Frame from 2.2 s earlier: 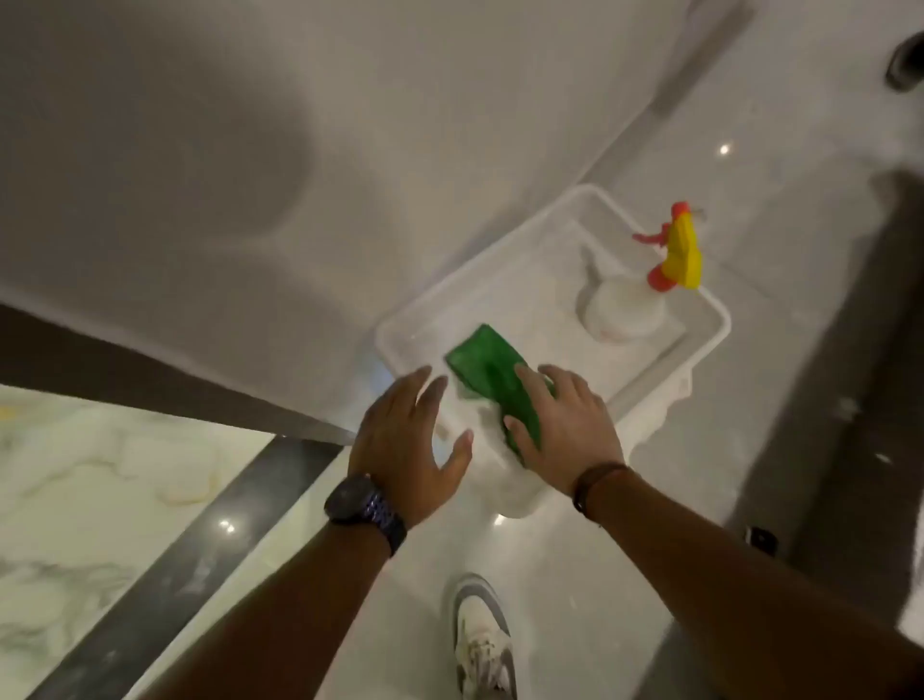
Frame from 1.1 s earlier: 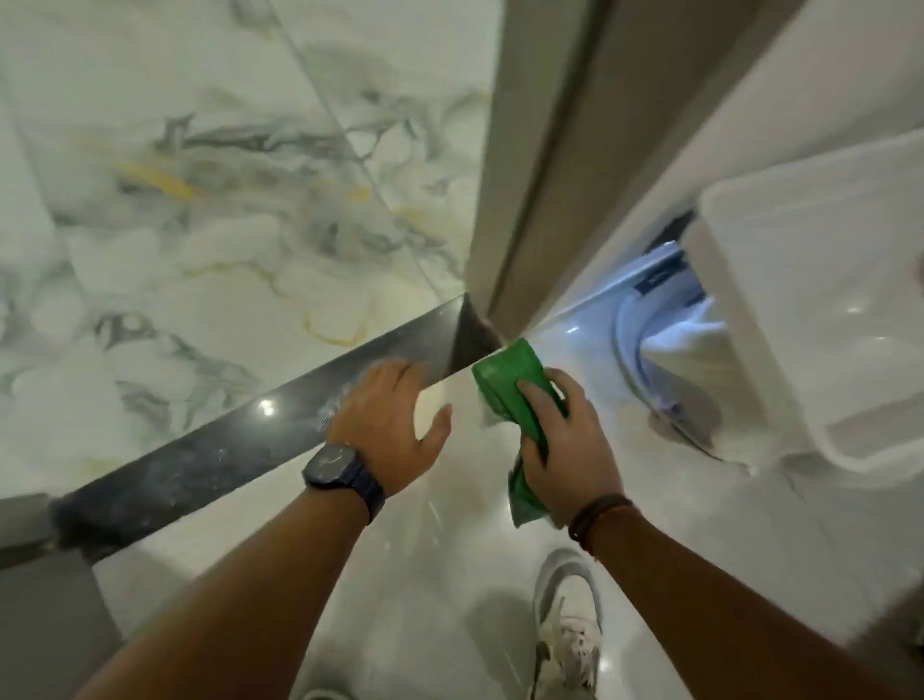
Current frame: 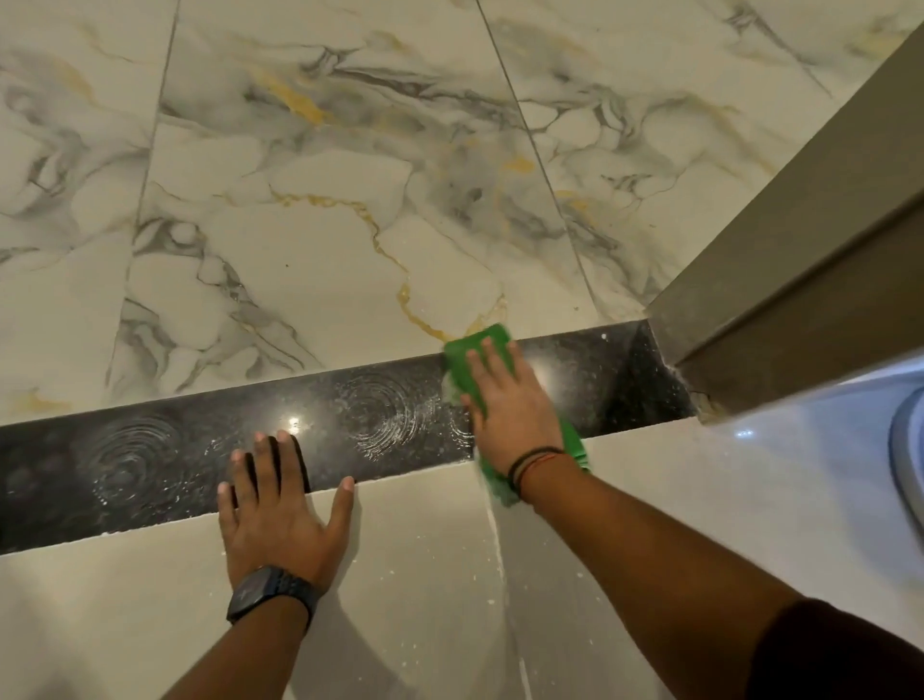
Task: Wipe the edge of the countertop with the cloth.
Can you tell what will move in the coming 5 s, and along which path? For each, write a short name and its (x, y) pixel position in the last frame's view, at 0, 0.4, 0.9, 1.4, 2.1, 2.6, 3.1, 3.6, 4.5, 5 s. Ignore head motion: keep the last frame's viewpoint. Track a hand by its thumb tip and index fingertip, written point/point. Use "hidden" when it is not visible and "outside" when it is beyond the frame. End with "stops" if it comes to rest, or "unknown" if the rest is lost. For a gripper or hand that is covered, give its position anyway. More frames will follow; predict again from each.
green cleaning cloth: (505, 404) (607, 430) (510, 393) (594, 436) (393, 428) (513, 408) (327, 449) (426, 406) (271, 413) (225, 460)
left hand: (344, 480)/(284, 439) (343, 480)/(284, 440) (342, 482)/(278, 439) (279, 505)/(213, 465) (249, 510)/(183, 473) (184, 527)/(111, 504) (173, 530)/(92, 507) (102, 558)/(6, 547) (68, 566)/outside (55, 580)/outside
right hand: (466, 397)/(470, 350) (596, 431)/(573, 383) (476, 383)/(486, 334) (584, 441)/(555, 392) (377, 453)/(342, 410) (465, 395)/(482, 357) (292, 486)/(273, 449) (381, 397)/(390, 361) (226, 420)/(223, 381) (197, 497)/(170, 471)

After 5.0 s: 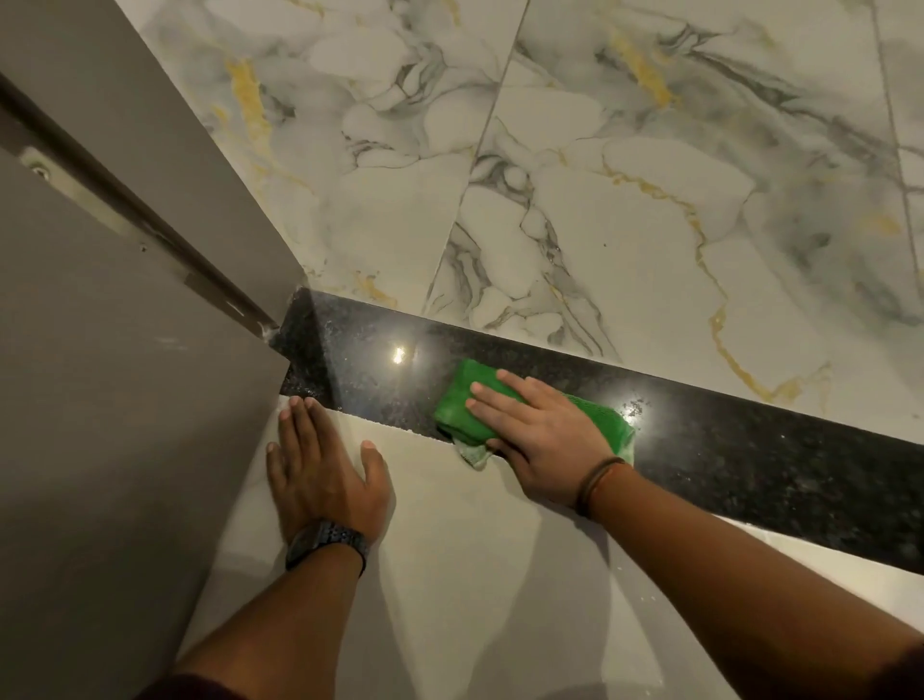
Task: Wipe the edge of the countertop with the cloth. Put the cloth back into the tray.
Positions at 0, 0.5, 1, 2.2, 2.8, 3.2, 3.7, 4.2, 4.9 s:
green cleaning cloth: (527, 416) (409, 353) (442, 361) outside outside outside outside hidden hidden
left hand: (363, 450)/(307, 407) (368, 451)/(305, 406) (365, 455)/(301, 408) (632, 555)/(550, 490) (699, 560)/(614, 484) (697, 559)/(618, 484) (701, 610)/(645, 522) unknown
right hand: (494, 437)/(474, 402) (362, 358)/(354, 319) (400, 365)/(393, 330) outside outside outside outside unknown

